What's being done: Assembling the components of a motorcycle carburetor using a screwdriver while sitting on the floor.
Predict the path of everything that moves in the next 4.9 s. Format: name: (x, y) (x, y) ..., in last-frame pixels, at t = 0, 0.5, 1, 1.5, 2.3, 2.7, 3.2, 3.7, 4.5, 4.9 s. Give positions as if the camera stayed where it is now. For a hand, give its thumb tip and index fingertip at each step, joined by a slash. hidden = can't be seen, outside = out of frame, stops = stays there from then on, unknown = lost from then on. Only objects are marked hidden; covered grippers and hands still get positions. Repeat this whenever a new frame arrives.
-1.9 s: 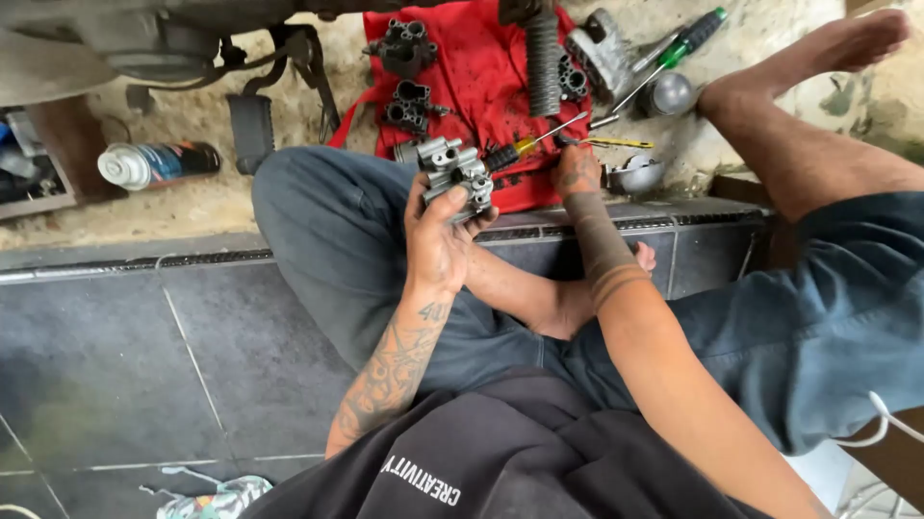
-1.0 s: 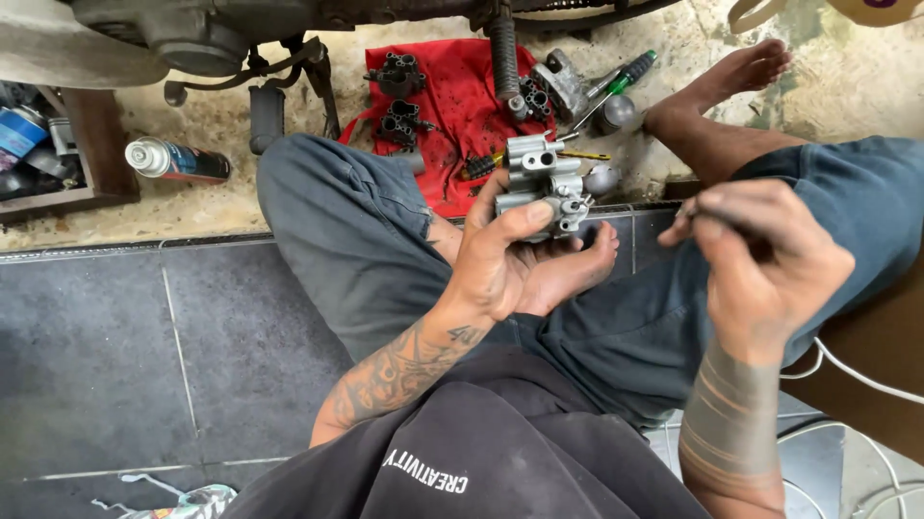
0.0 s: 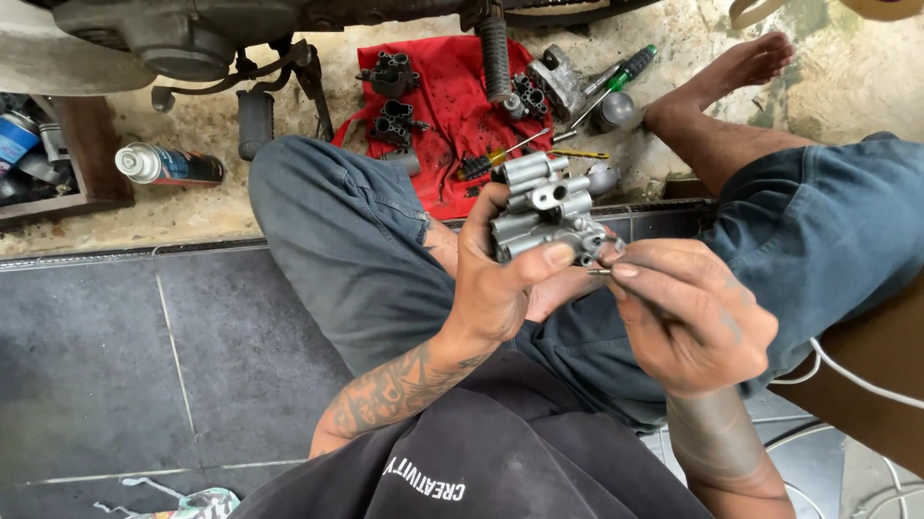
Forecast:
silver carburetor body: (549, 212) (546, 216) (543, 210) (520, 197) (523, 198) (528, 195) (530, 188) (592, 197) (531, 300) (549, 309)
small metal screw: (599, 271) (595, 268) (592, 254) (567, 220) hidden hidden hidden hidden hidden hidden
left hand: (559, 250)/(521, 204) (566, 257)/(525, 212) (570, 248)/(528, 208) (554, 218)/(515, 196) (555, 220)/(510, 189) (554, 217)/(518, 191) (537, 220)/(507, 180) (549, 308)/(504, 172) (536, 303)/(549, 250) (555, 330)/(596, 244)
right hand: (610, 274)/(623, 271) (614, 284)/(609, 276) (601, 260)/(605, 256) (577, 220)/(581, 213) (510, 238)/(555, 180) (505, 237)/(557, 173) (501, 228)/(564, 161) (557, 239)/(633, 168) (549, 340)/(521, 255) (551, 338)/(512, 271)

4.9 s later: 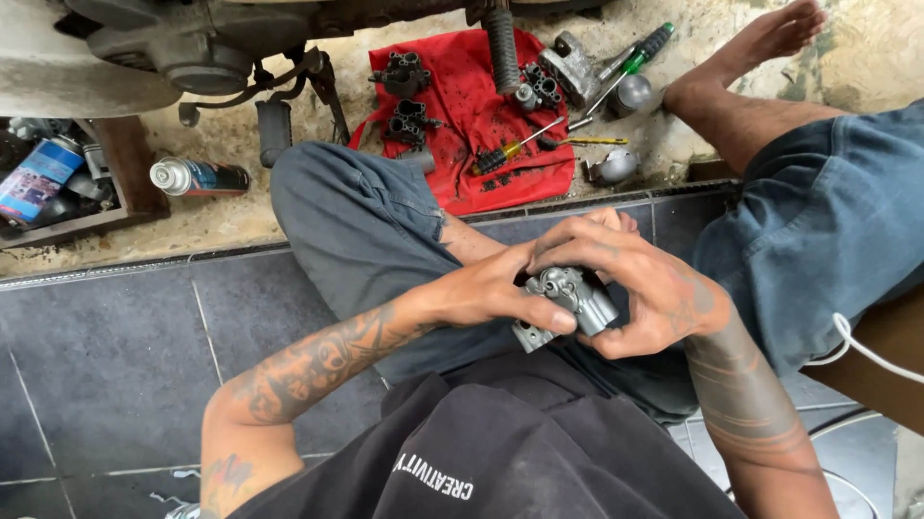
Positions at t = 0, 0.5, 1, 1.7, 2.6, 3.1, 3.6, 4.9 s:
silver carburetor body: (566, 303) (553, 293) (552, 267) (546, 178) (505, 152) (440, 160) (449, 155) (537, 234)
large screwdriver with yellow and black handle: (511, 148) (511, 148) (511, 148) (511, 148) (511, 148) (511, 148) (512, 120) (832, 128)
left hand: (572, 324)/(613, 236) (567, 330)/(582, 222) (578, 307)/(571, 201) (561, 205)/(553, 131) (525, 166)/(503, 118) (449, 148)/(440, 128) (447, 140)/(443, 122) (557, 228)/(562, 201)
right hand: (569, 332)/(527, 267) (591, 350)/(557, 252) (564, 310)/(579, 282) (577, 188)/(578, 183) (539, 133)/(541, 160) (564, 165)/(567, 157) (494, 175)/(490, 162) outside

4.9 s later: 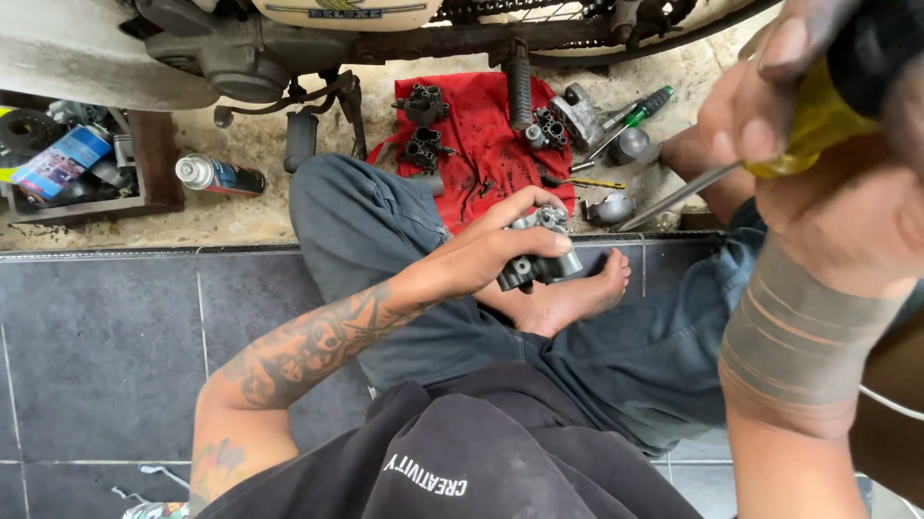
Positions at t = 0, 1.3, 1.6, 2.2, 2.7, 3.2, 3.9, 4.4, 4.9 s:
large screwdriver with yellow and black handle: (787, 144) (614, 162) (601, 168) (619, 158) (613, 168) (631, 171) (631, 175) (651, 145) hidden
left hand: (561, 241)/(566, 222) (577, 234)/(576, 212) (572, 227)/(567, 201) (571, 228)/(566, 204) (575, 227)/(572, 202) (575, 231)/(579, 202) (581, 235)/(578, 207) stops
right hand: outside/(768, 62) (578, 215)/(577, 190) (584, 205)/(581, 172) (584, 208)/(582, 176) (587, 215)/(579, 176) (581, 225)/(586, 188) (587, 221)/(593, 195) (614, 228)/(609, 167) unknown

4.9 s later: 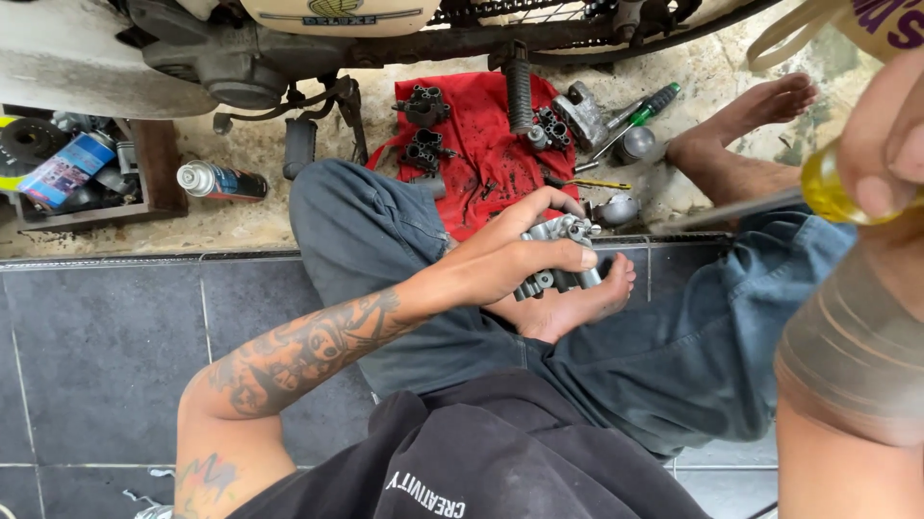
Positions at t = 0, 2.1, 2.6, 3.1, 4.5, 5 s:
large screwdriver with yellow and black handle: hidden hidden hidden (744, 186) (789, 212) (715, 190)

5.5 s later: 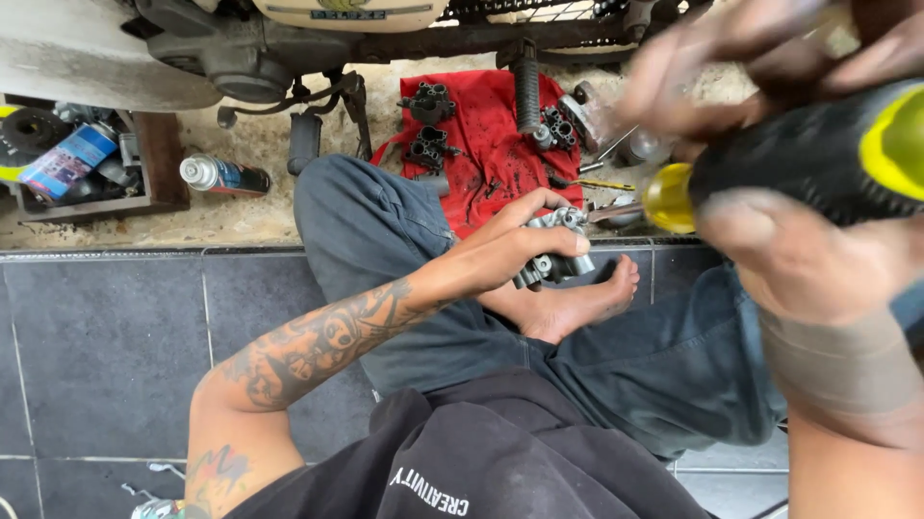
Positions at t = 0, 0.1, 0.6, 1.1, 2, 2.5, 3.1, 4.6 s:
silver carburetor body: (553, 247) (548, 243) (550, 232) (552, 229) (553, 230) (546, 216) (551, 223) (540, 229)
large screwdriver with yellow and black handle: (700, 190) (709, 176) (667, 167) (697, 177) (675, 164) (667, 186) (659, 170) (640, 233)
left hand: (577, 241)/(576, 217) (574, 238)/(572, 218) (574, 228)/(567, 205) (575, 221)/(569, 201) (578, 226)/(568, 201) (567, 210)/(557, 193) (573, 219)/(561, 197) (558, 228)/(544, 204)
right hand: (721, 174)/(809, 70) (731, 178)/(770, 97) (746, 171)/(746, 84) (651, 189)/(761, 127) (805, 144)/(787, 63) (680, 151)/(729, 143) (716, 184)/(795, 57) (643, 263)/(723, 161)

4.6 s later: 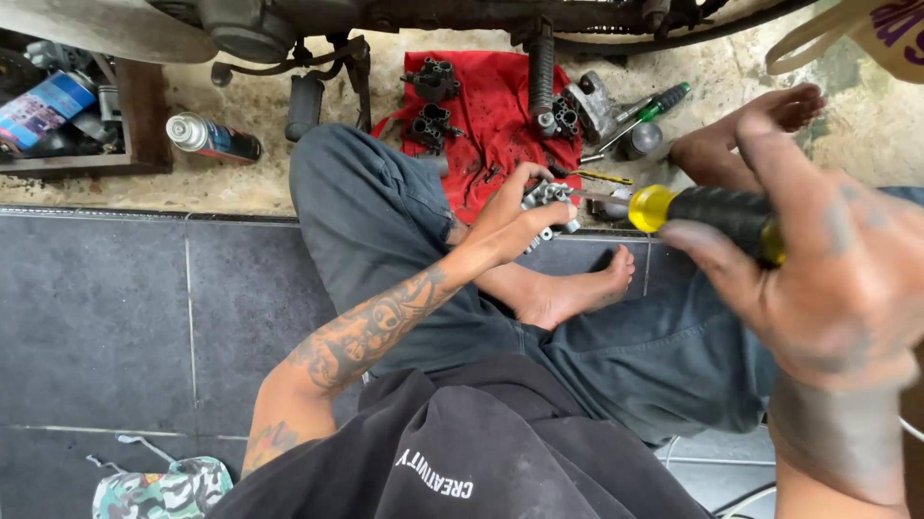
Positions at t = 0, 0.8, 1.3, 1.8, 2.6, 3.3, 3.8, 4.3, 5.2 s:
silver carburetor body: (549, 211) (525, 183) (508, 159) (506, 151) (509, 135) (527, 158) (506, 142) (513, 142) (524, 151)
large screwdriver with yellow and black handle: (667, 211) (668, 236) (654, 286) (639, 275) (618, 257) (590, 228) (602, 282) (611, 303) (618, 300)
left hand: (569, 209)/(554, 186) (555, 196)/(521, 149) (545, 178)/(493, 115) (542, 186)/(498, 116) (539, 164)/(498, 95) (565, 195)/(530, 125) (533, 177)/(498, 108) (546, 180)/(501, 105) (560, 190)/(522, 115)
right hand: (666, 242)/(761, 139) (705, 296)/(755, 226) (734, 343)/(729, 303) (686, 322)/(697, 294) (672, 294)/(685, 261) (630, 277)/(636, 248) (606, 331)/(601, 289) (604, 336)/(632, 296) (644, 331)/(612, 296)

